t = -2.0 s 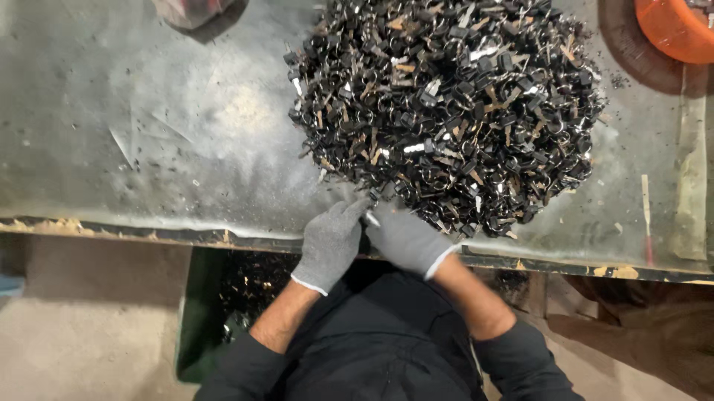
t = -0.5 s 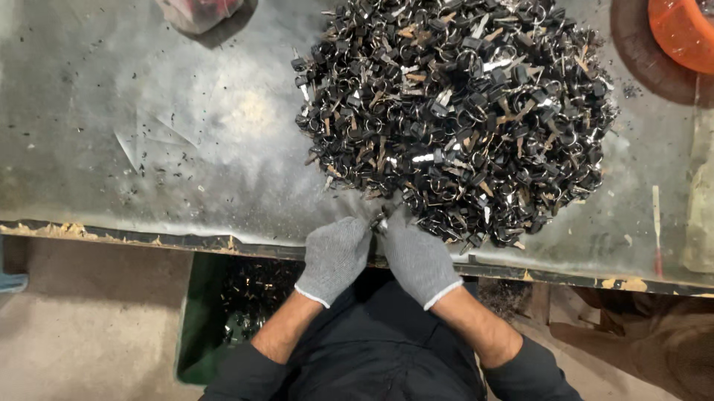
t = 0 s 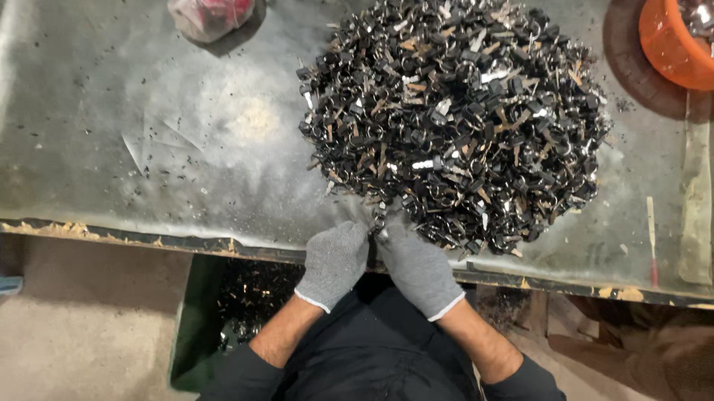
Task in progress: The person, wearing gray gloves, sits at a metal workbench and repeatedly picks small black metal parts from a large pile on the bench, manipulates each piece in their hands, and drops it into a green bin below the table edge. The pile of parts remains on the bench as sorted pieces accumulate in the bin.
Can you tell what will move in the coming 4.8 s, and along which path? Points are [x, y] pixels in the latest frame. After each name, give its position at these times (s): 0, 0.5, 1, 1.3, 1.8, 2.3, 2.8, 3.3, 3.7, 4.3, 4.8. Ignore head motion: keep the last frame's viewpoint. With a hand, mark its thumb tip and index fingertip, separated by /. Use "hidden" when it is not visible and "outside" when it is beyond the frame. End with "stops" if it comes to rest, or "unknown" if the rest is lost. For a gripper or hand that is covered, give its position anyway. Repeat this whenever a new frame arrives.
small silver lock cylinder: [383, 232] [379, 242] [395, 240] [371, 260] [386, 233] stops
black-headed keys on a ring: [377, 222] [374, 229] [378, 236] hidden hidden hidden hidden hidden hidden hidden hidden
left hand: [364, 233]/[360, 234] [364, 243]/[360, 242] [371, 258]/[363, 249] [376, 228]/[381, 212] [369, 237]/[366, 223] [368, 234]/[377, 212] [368, 233]/[379, 211] [368, 238]/[366, 227] [366, 235]/[369, 226] [370, 234]/[370, 227] [359, 235]/[361, 214]
right hand: [384, 245]/[398, 220] [378, 253]/[387, 244] [392, 251]/[404, 229] [373, 272]/[378, 247] [381, 246]/[396, 212] [392, 242]/[398, 236] [383, 238]/[395, 224] [385, 243]/[397, 233] [388, 239]/[399, 228] [384, 245]/[396, 233] [382, 242]/[392, 228]

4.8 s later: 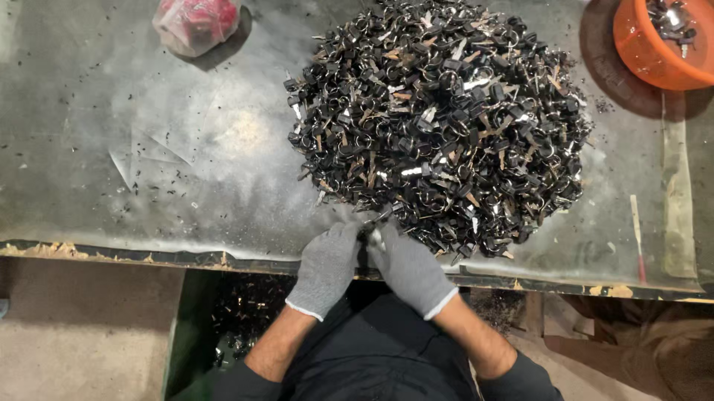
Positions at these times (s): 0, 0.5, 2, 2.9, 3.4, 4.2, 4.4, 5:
left hand: [352, 243]/[354, 221] [351, 247]/[349, 229] [374, 212]/[367, 206] [353, 240]/[354, 232] [351, 241]/[362, 212] [353, 244]/[356, 232] stops
right hand: [376, 249]/[385, 234] [368, 239]/[376, 215] [375, 257]/[382, 228] [375, 243]/[381, 233] [380, 246]/[383, 234] [376, 241]/[377, 208] [369, 245]/[379, 238] [372, 249]/[382, 233]

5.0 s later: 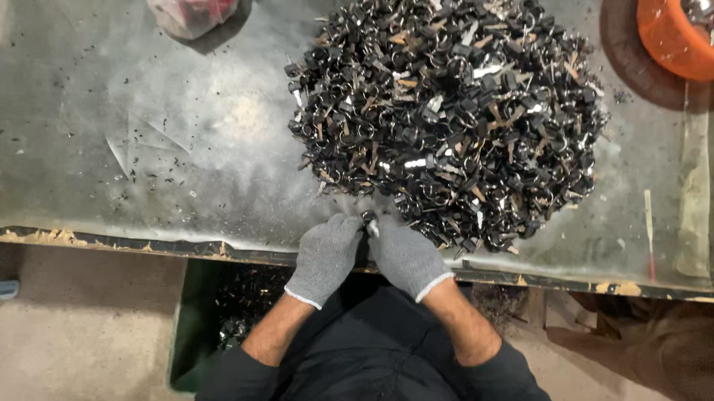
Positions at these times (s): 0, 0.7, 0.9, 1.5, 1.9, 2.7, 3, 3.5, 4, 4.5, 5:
small silver lock cylinder: [373, 227] [380, 211] [378, 233] [375, 225] [378, 227] [381, 236] [372, 226] [378, 224] [369, 230] [381, 237] [379, 229]
left hand: [358, 235]/[359, 222] [353, 235]/[349, 210] [353, 234]/[351, 229] [358, 233]/[350, 239] [368, 240]/[359, 237] [364, 229]/[355, 218] [359, 230]/[361, 220] [360, 234]/[360, 226] [352, 237]/[365, 214] [357, 232]/[354, 232] [363, 236]/[359, 238]
right hand: [374, 240]/[385, 224] [373, 223]/[379, 208] [377, 246]/[389, 228] [383, 232]/[391, 215] [382, 246]/[394, 223] [379, 248]/[389, 238] [378, 230]/[388, 224] [374, 241]/[385, 222] [385, 241]/[390, 214] [385, 255]/[389, 234] [380, 237]/[392, 229]

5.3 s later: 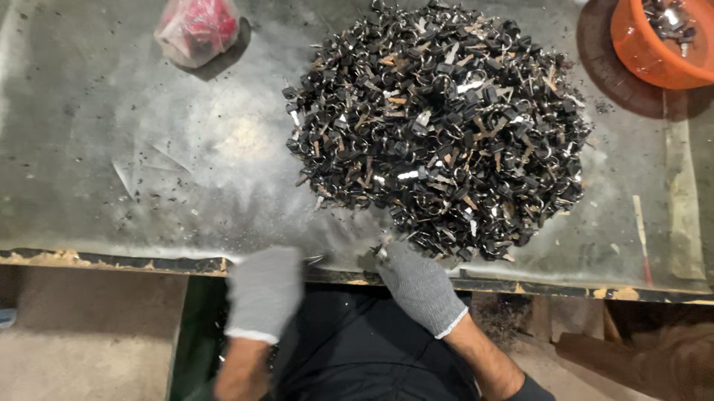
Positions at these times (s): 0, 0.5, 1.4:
left hand: [294, 263]/[295, 264] [382, 231]/[381, 225] [357, 246]/[353, 231]
right hand: [380, 268]/[389, 249] [388, 270]/[397, 252] [374, 258]/[379, 222]

